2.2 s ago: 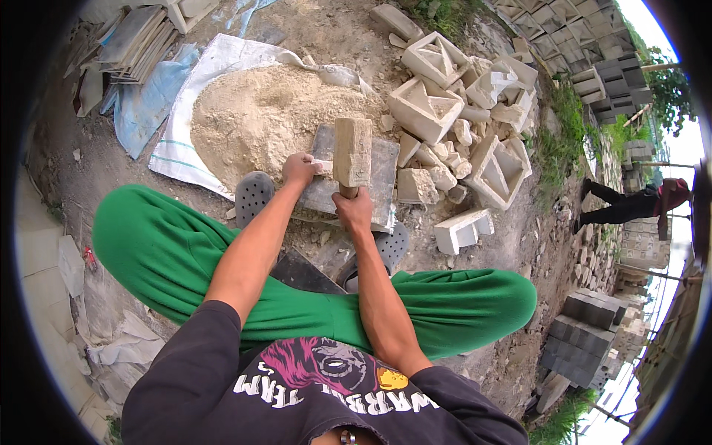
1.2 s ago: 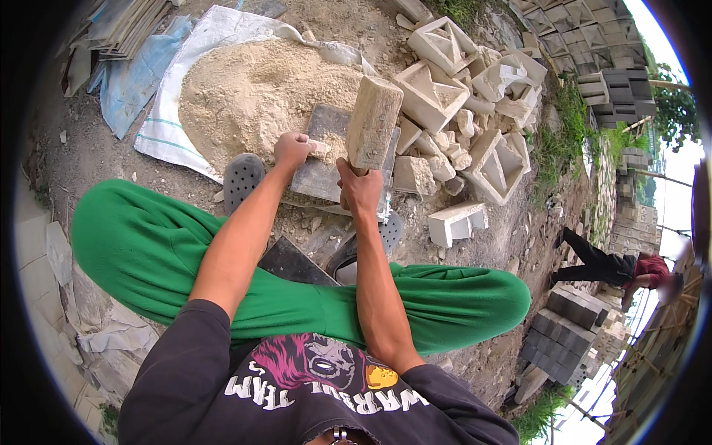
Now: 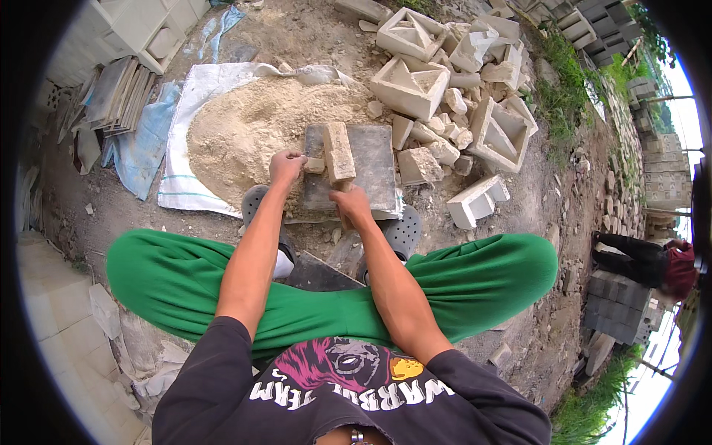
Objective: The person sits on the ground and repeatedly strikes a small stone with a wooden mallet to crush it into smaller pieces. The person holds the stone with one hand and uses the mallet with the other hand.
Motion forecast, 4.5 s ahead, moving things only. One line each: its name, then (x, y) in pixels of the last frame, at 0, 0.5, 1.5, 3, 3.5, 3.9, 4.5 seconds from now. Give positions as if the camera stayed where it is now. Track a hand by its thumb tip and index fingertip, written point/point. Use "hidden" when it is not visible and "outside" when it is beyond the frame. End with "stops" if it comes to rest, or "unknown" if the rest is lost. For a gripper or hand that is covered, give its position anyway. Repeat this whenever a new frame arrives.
wooden mallet: (338, 154) (365, 146) (350, 155) (339, 149) (349, 151) (359, 134) (351, 144)
small beige stone: (314, 166) (316, 153) hidden (318, 166) (328, 165) stops
left hand: (305, 158)/(302, 157) (320, 157)/(317, 148) (327, 166)/(321, 161) stops
right hand: (332, 195)/(338, 197) (343, 184)/(347, 188) (348, 190)/(354, 195) (340, 189)/(348, 192) (343, 192)/(350, 195) (343, 180)/(348, 185) (342, 183)/(349, 188)

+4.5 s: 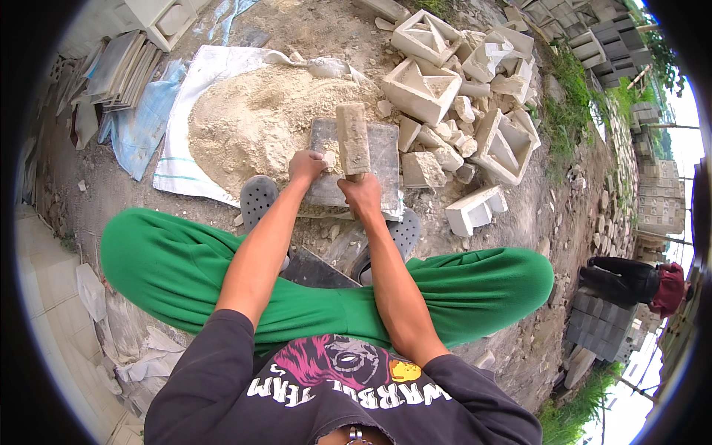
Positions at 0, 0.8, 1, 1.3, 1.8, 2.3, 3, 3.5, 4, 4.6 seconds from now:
wooden mallet: (353, 141) (351, 140) (369, 126) (366, 118) (352, 125) (356, 131) (361, 126) (359, 121) (366, 122) (375, 126)
right hand: (341, 181)/(347, 186) (344, 184)/(351, 186) (352, 173)/(356, 178) (348, 168)/(353, 172) (342, 175)/(349, 179) (346, 177)/(352, 181) (343, 172)/(349, 177) (343, 169)/(349, 179) (345, 169)/(348, 177) (349, 170)/(353, 176)

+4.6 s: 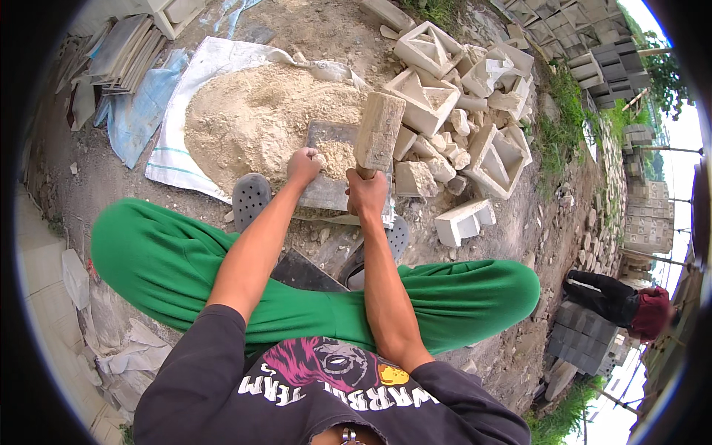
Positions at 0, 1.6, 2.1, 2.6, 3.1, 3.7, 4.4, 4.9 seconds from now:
wooden mallet: (378, 132) (354, 138) (362, 149) (374, 154) (338, 149) (349, 152) (367, 167) (363, 149)
left hand: (321, 158)/(316, 154) (319, 169)/(307, 158) (323, 155)/(312, 129) (331, 157)/(337, 143) (311, 154)/(313, 141) (318, 158)/(319, 148) (333, 176)/(333, 158) (322, 169)/(317, 154)
right hand: (349, 174)/(351, 180) (339, 185)/(345, 190) (347, 194)/(352, 198) (354, 194)/(357, 198) (336, 191)/(345, 192) (344, 193)/(351, 198) (346, 204)/(353, 206) (347, 189)/(352, 194)

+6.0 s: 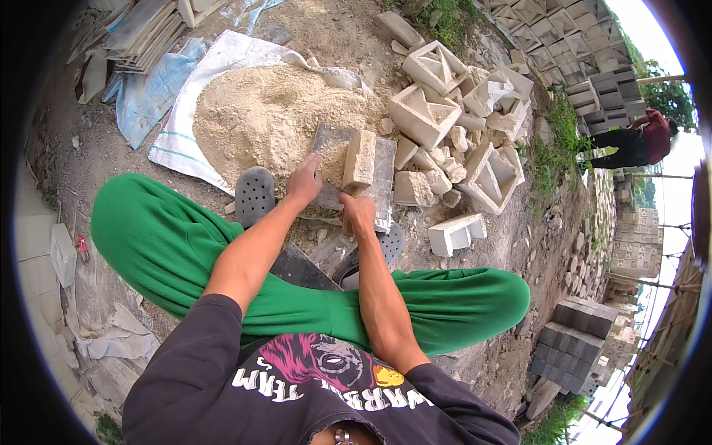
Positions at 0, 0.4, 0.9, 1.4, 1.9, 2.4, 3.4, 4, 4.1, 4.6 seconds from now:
wooden mallet: (359, 161) (337, 160) (354, 144) (359, 158) (373, 168) (368, 167) (372, 157) (367, 160) (360, 165) (355, 163)
left hand: (317, 176)/(315, 159) (314, 175)/(306, 159) (311, 176)/(301, 163) (301, 169)/(291, 156) (298, 154)/(296, 137) (332, 156)/(332, 138) (333, 176)/(338, 162) (340, 180)/(339, 163) (338, 183)/(337, 163) (325, 177)/(325, 159)
right hand: (341, 198)/(346, 204) (327, 198)/(337, 202) (335, 185)/(339, 192) (341, 196)/(344, 201) (348, 197)/(348, 207) (343, 199)/(343, 208) (348, 194)/(351, 198) (347, 197)/(351, 204) stops

